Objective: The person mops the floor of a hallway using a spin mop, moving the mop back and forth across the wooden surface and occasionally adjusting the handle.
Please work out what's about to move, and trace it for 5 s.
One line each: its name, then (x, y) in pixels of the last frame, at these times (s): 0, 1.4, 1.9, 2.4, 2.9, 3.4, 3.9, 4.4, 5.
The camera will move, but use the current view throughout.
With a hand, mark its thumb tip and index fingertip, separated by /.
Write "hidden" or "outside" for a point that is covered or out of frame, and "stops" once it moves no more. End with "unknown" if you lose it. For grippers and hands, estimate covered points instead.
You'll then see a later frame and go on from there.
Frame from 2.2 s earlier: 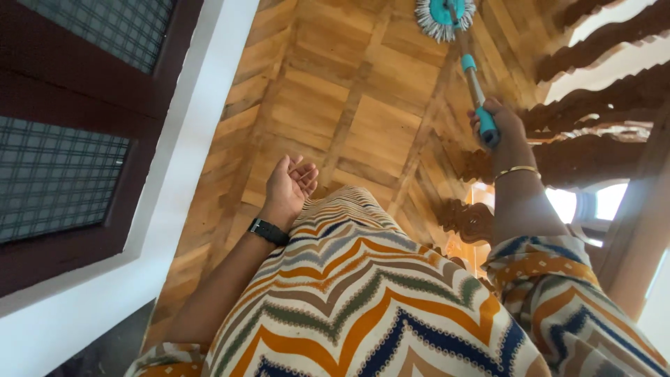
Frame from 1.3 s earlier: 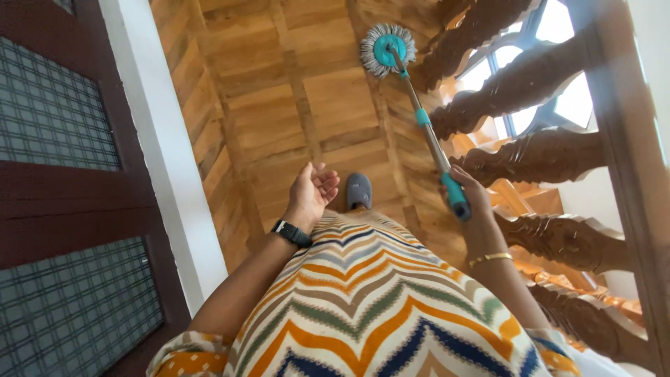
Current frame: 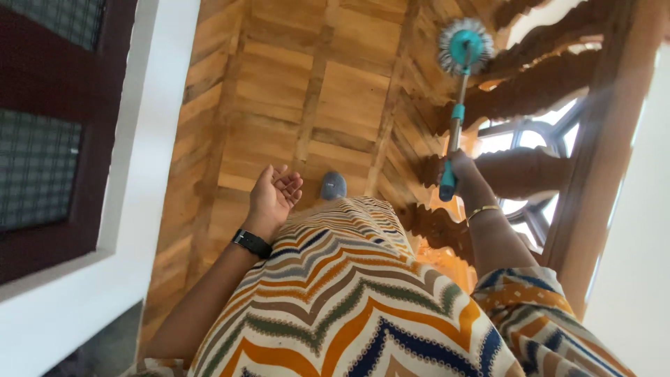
teal spin mop: (459, 112) (443, 202) (435, 156) (407, 183) (280, 181) (159, 87) (85, 39) outside (61, 298)
left hand: (267, 168)/(284, 169) (352, 237)/(358, 228) (482, 275)/(480, 253) (416, 293)/(407, 284) (263, 300)/(260, 292) (162, 167)/(157, 177) (71, 96)/(71, 109) outside outside
right hand: (451, 151)/(447, 156) (449, 250)/(448, 244) (429, 177)/(426, 177) (385, 185)/(389, 191) (282, 186)/(288, 188) (201, 120)/(208, 121) (161, 76)/(168, 76) (59, 191)/(76, 187) (134, 252)/(139, 255)

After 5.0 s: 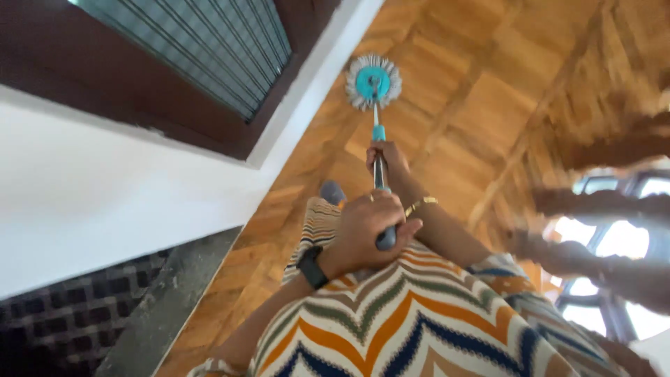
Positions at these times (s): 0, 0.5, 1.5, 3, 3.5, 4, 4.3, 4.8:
teal spin mop: (379, 134) (462, 221) (281, 208) (369, 170) (394, 240) (478, 180) (533, 139) (538, 144)
left hand: (416, 223)/(395, 227) (453, 328)/(439, 319) (244, 340)/(241, 320) (265, 278)/(277, 248) (268, 330)/(285, 302) (365, 263)/(368, 238) (422, 226)/(412, 204) (440, 242)/(432, 218)
right hand: (373, 142)/(375, 146) (438, 202)/(437, 207) (297, 206)/(301, 210) (375, 205)/(370, 204) (390, 269)/(384, 269) (469, 206)/(464, 208) (523, 163)/(516, 165) (522, 170)/(517, 172)

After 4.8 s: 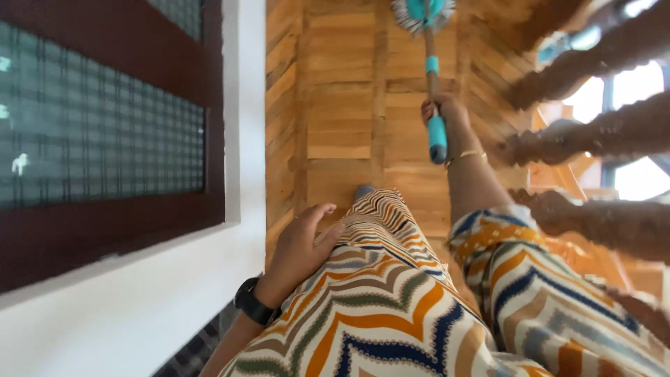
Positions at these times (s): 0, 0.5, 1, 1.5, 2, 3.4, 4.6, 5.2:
teal spin mop: (432, 65) (459, 218) (500, 250) (572, 186) (569, 167) outside (512, 305) outside
left hand: (341, 229)/(331, 208) (356, 363)/(360, 335) outside/(402, 359) (555, 351)/(541, 317) (567, 358)/(546, 323) outside outside outside
right hand: (433, 97)/(431, 100) (454, 247)/(447, 248) (503, 288)/(498, 279) (573, 225)/(568, 218) (566, 203)/(563, 196) outside (500, 346)/(504, 328) outside

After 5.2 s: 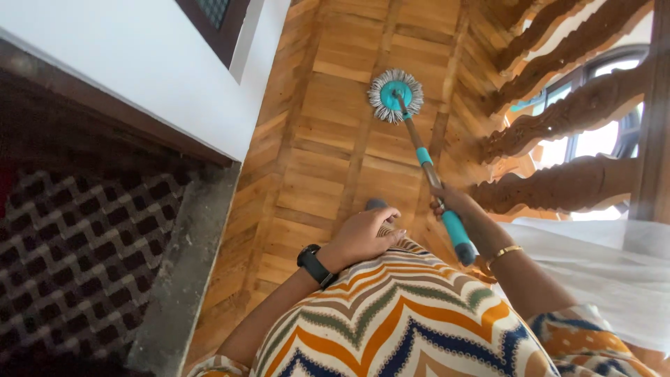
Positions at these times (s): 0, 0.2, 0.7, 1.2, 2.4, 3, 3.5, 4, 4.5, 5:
teal spin mop: (424, 156) (423, 136) (444, 43) (424, 14) (341, 116) outside (283, 16) (168, 114) (182, 127) (231, 59)
left hand: (404, 233)/(398, 214) (398, 220)/(392, 205) (415, 115)/(397, 113) (403, 105)/(384, 108) (297, 203)/(297, 188) (245, 77)/(243, 82) (215, 94)/(215, 94) (155, 170)/(140, 144) (106, 178)/(106, 189) (190, 97)/(196, 84)
right hand: (430, 190)/(431, 189) (430, 165)/(430, 166) (447, 73)/(447, 70) (413, 51)/(420, 42) (357, 159)/(357, 141) (307, 6)/(311, 10) (290, 34)/(292, 37) (229, 150)/(226, 144) (227, 141)/(227, 146) (250, 93)/(251, 93)

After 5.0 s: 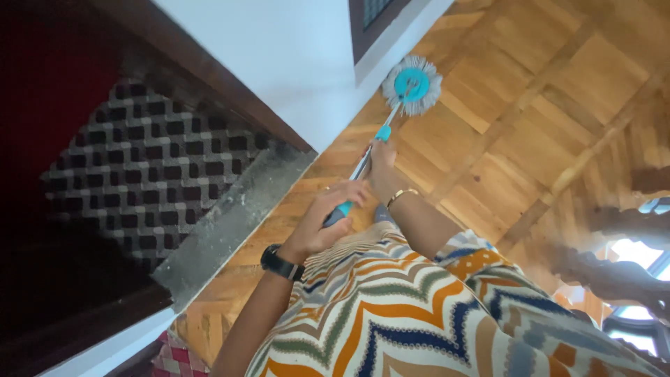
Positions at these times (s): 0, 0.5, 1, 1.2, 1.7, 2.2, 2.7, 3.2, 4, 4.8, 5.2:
teal spin mop: (383, 134) (447, 176) (497, 332) (525, 353) (620, 360) (548, 342) (359, 323) (328, 249) (252, 359) outside outside
left hand: (348, 225)/(358, 208) (412, 275)/(421, 264) outside outside outside outside outside (299, 372)/(290, 366) outside outside outside
right hand: (373, 142)/(374, 142) (422, 169)/(423, 167) (474, 296)/(467, 296) (484, 324)/(478, 321) (568, 317)/(563, 321) (499, 300)/(500, 304) (359, 288)/(365, 291) (338, 225)/(341, 227) (280, 315)/(283, 317) outside outside

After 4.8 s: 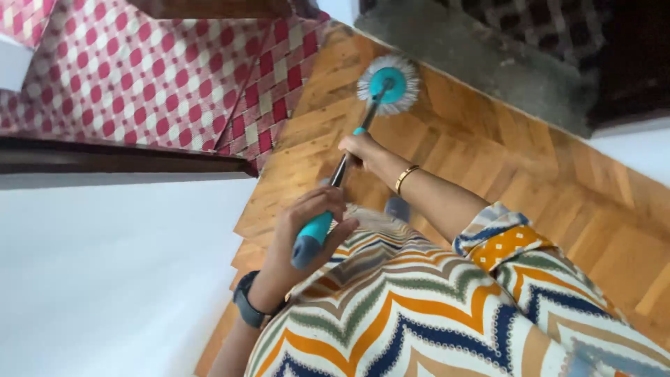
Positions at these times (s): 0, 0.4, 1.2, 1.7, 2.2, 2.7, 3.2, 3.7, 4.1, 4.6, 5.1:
teal spin mop: (360, 133) (256, 87) (240, 121) (425, 180) (439, 205) (216, 134) (207, 124) (396, 177) (544, 257) (546, 309) (414, 300)
left hand: (354, 223)/(336, 218) (214, 160)/(196, 146) (95, 159)/(136, 165) (366, 190)/(362, 196) (368, 242)/(369, 244) (76, 188)/(79, 198) (11, 164)/(61, 161) (293, 179)/(294, 180) (482, 242)/(496, 233) (486, 258)/(505, 251) (439, 205)/(441, 207)
right hand: (340, 142)/(347, 146) (273, 111)/(278, 115) (264, 121)/(278, 105) (422, 162)/(428, 168) (410, 181)/(411, 188) (224, 134)/(230, 136) (213, 117)/(236, 122) (381, 149)/(394, 158) (493, 214)/(495, 221) (498, 299)/(505, 303) (375, 286)/(382, 290)

